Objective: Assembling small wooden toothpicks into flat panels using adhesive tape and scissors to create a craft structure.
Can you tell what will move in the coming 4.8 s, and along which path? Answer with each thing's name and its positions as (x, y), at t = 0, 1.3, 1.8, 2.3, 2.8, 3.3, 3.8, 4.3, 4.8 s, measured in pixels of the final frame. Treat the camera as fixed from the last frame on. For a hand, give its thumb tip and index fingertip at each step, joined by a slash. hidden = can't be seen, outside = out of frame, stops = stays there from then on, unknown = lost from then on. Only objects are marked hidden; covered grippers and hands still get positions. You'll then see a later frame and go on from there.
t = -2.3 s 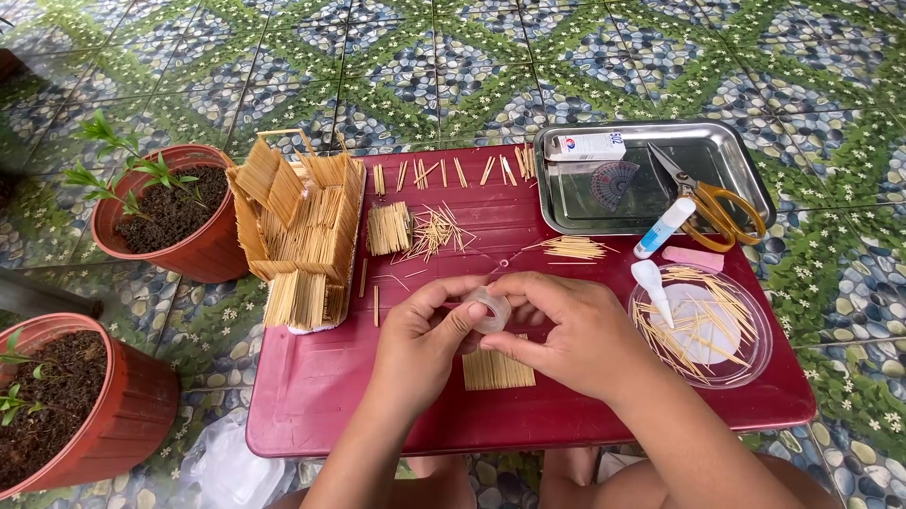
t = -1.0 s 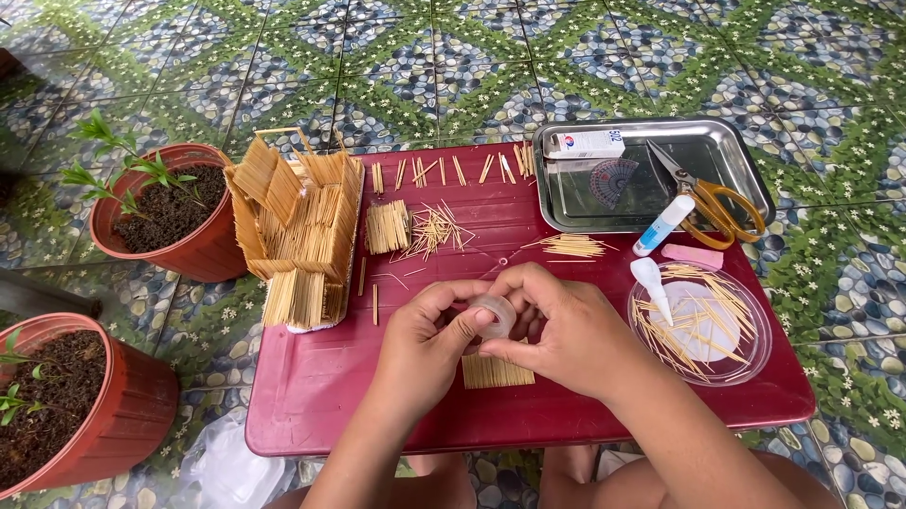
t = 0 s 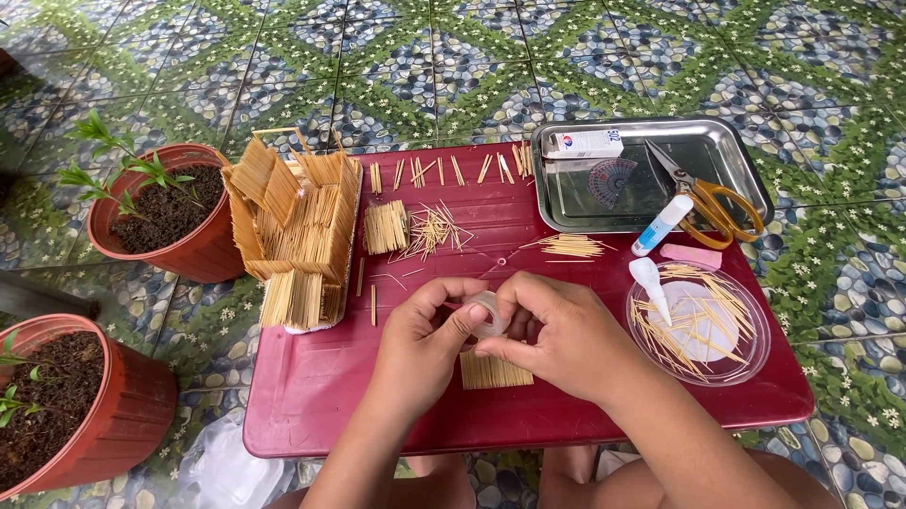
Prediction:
small clear tape roll: (486, 314) (483, 304) (481, 305) (483, 302) (483, 302) (486, 295) (485, 303) stops
left hand: (480, 302)/(482, 287) (466, 292)/(478, 278) (464, 294)/(476, 277) (464, 294)/(474, 276) (465, 296)/(473, 277) (495, 312)/(476, 296) (472, 296)/(472, 271) (474, 301)/(475, 276) (476, 301)/(477, 278)
right hand: (484, 348)/(504, 319) (486, 338)/(478, 283) (487, 336)/(499, 299) (488, 329)/(488, 289) (489, 323)/(489, 290) (496, 327)/(489, 273) (488, 341)/(494, 287) (488, 341)/(509, 297) (488, 338)/(509, 295)

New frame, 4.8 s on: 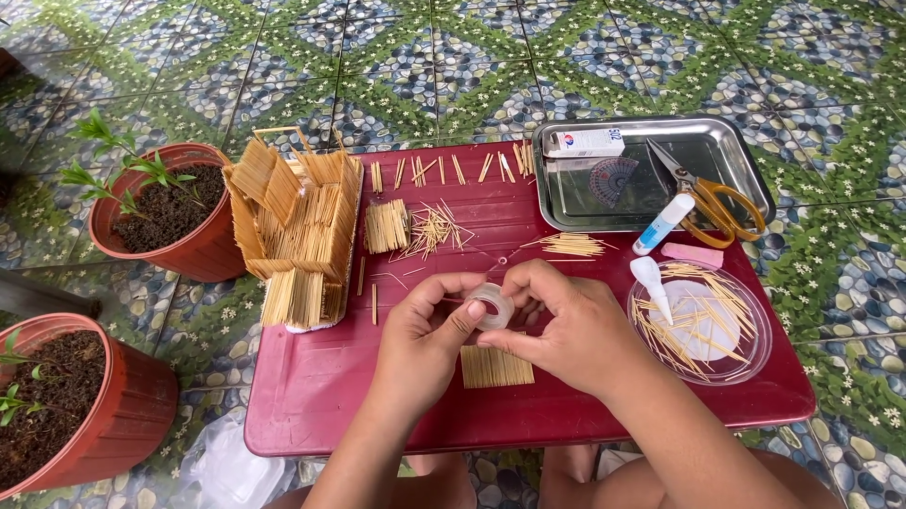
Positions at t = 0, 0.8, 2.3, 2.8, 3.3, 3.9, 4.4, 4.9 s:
left hand: (477, 300)/(479, 277) (495, 319)/(488, 312) (475, 297)/(473, 282) (476, 297)/(472, 282) (475, 294)/(465, 278) (493, 308)/(477, 278) (478, 299)/(480, 283) (479, 300)/(480, 285)
right hand: (489, 337)/(510, 294) (515, 295)/(489, 273) (488, 324)/(479, 288) (493, 324)/(481, 289) (499, 306)/(490, 280) (506, 336)/(475, 283) (492, 336)/(497, 293) (492, 336)/(521, 321)

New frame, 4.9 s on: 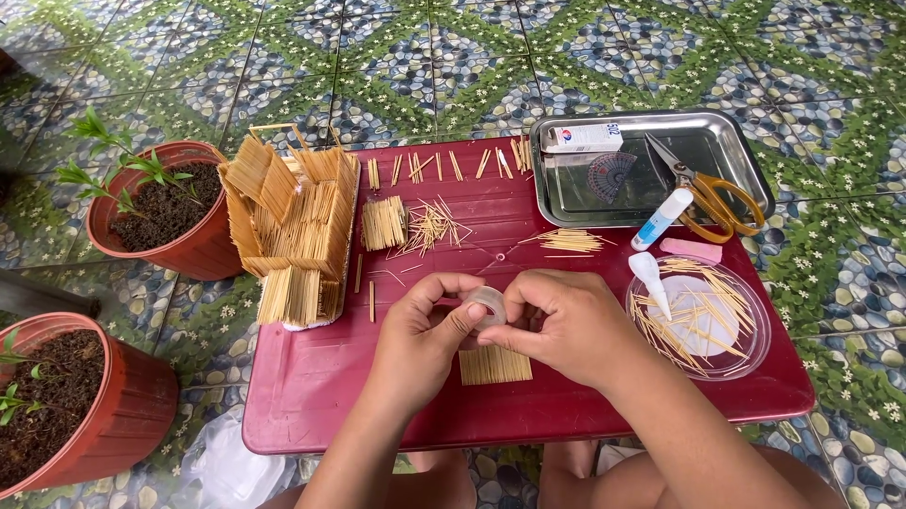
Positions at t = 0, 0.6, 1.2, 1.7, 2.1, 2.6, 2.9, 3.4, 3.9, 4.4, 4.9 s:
small clear tape roll: (486, 308) (486, 313) (488, 314) (487, 314) (488, 314) (487, 316) (487, 316) (486, 317) (484, 318) (481, 323) (480, 329)
left hand: (475, 297)/(476, 282) (478, 300)/(479, 283) (478, 301)/(479, 285) (476, 303)/(479, 288) (477, 299)/(480, 286) (474, 300)/(479, 289) (476, 301)/(481, 290) (473, 303)/(478, 292) (478, 306)/(485, 296) (477, 307)/(484, 297) (478, 315)/(485, 307)
right hand: (489, 333)/(517, 318) (488, 341)/(506, 300) (488, 342)/(497, 299) (483, 341)/(504, 309) (484, 342)/(496, 304) (482, 342)/(498, 304) (482, 343)/(492, 310) (485, 342)/(493, 303) (491, 340)/(494, 298) (500, 311)/(497, 310) (501, 320)/(503, 320)

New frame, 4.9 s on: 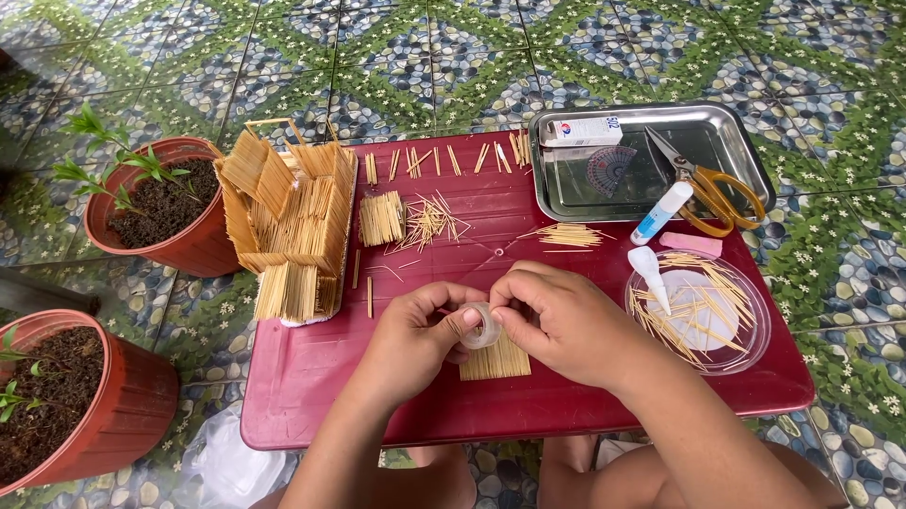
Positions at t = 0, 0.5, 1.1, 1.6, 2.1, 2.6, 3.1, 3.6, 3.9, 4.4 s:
small clear tape roll: (478, 324) (482, 327) (483, 332) (480, 330) (473, 324) (494, 322) (498, 323) (492, 323) (487, 324) (493, 330)
left hand: (477, 309)/(484, 301) (480, 309)/(489, 303) (480, 316)/(488, 312) (479, 315)/(486, 313) (466, 307)/(476, 309) (483, 311)/(486, 302) (515, 339)/(502, 305) (513, 335)/(505, 304) (497, 325)/(488, 317) (496, 317)/(487, 315)
right hand: (500, 314)/(502, 314) (506, 311)/(504, 307) (502, 316)/(504, 319) (501, 317)/(512, 324) (501, 315)/(513, 322) (510, 309)/(519, 316) stops

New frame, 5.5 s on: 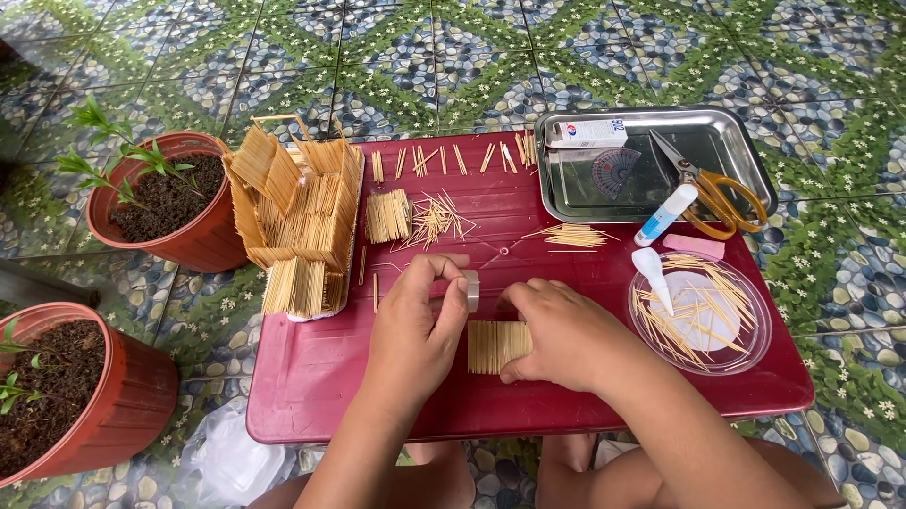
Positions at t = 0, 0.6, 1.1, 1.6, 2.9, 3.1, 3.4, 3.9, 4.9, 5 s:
small clear tape roll: (470, 291) (504, 328) (508, 317) (500, 324) (445, 299) (425, 286) (344, 292) (360, 323) (425, 337) (437, 340)
flat toothpick panel: (498, 346) (520, 291) (512, 289) (525, 290) (470, 269) (437, 265) (330, 273) (353, 305) (406, 382) (424, 380)
steel tray: (655, 165) (655, 165) (655, 165) (655, 165) (748, 79) (767, 90) (661, 223) (520, 320) (508, 327) (508, 327)
orange-handled scissors: (705, 181) (705, 181) (705, 181) (705, 181) (808, 104) (842, 117) (735, 253) (565, 340) (556, 354) (556, 354)
small white glue box: (587, 134) (587, 134) (587, 134) (587, 134) (666, 36) (665, 46) (570, 166) (454, 274) (463, 266) (463, 266)
clear plastic protractor: (613, 170) (613, 170) (613, 170) (613, 170) (694, 87) (699, 103) (604, 231) (477, 329) stops
left hand: (458, 280)/(457, 283) (495, 314)/(490, 317) (496, 308)/(496, 317) (491, 306)/(487, 313) (427, 277)/(425, 288) (400, 265)/(402, 272) (315, 251)/(317, 267) (325, 283)/(327, 297) (415, 295)/(413, 311) (423, 304)/(424, 311)
right hand: (504, 383)/(512, 309) (534, 278)/(526, 278) (518, 283)/(509, 283) (554, 258)/(539, 247) (884, 104)/(871, 124) outside (828, 246)/(813, 253) (635, 322)/(653, 362) (544, 279)/(527, 280) (539, 309)/(528, 281)

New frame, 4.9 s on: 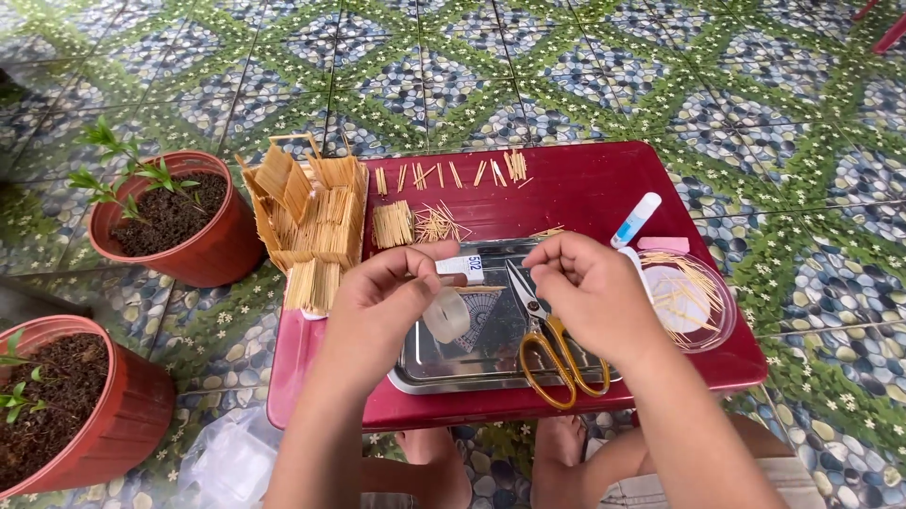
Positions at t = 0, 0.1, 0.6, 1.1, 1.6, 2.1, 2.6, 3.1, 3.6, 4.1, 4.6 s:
small clear tape roll: (446, 315) (456, 316) (470, 307) (453, 298) (462, 301) (473, 310) (474, 312) (470, 312) (479, 318) (489, 318) (507, 327)
flat toothpick panel: (477, 290) (489, 290) (500, 283) (502, 286) (513, 283) (509, 273) (514, 273) (529, 272) (540, 257) (528, 267) (503, 280)
left hand: (436, 281)/(436, 293) (444, 287)/(445, 293) (464, 279)/(462, 287) (441, 286)/(437, 291) (453, 288)/(449, 297) (462, 294)/(458, 302) (462, 294)/(455, 301) (459, 293)/(456, 302) (470, 300)/(468, 305) (481, 304)/(479, 308) (499, 313)/(497, 319)
right hand: (541, 271)/(526, 272) (537, 295)/(527, 272) (508, 294)/(502, 284) (514, 283)/(508, 279) (532, 274)/(520, 257) (522, 283)/(512, 259) (560, 286)/(518, 257) (538, 273)/(545, 238) (544, 248)/(538, 232) (538, 256)/(536, 233) (516, 272)/(520, 255)

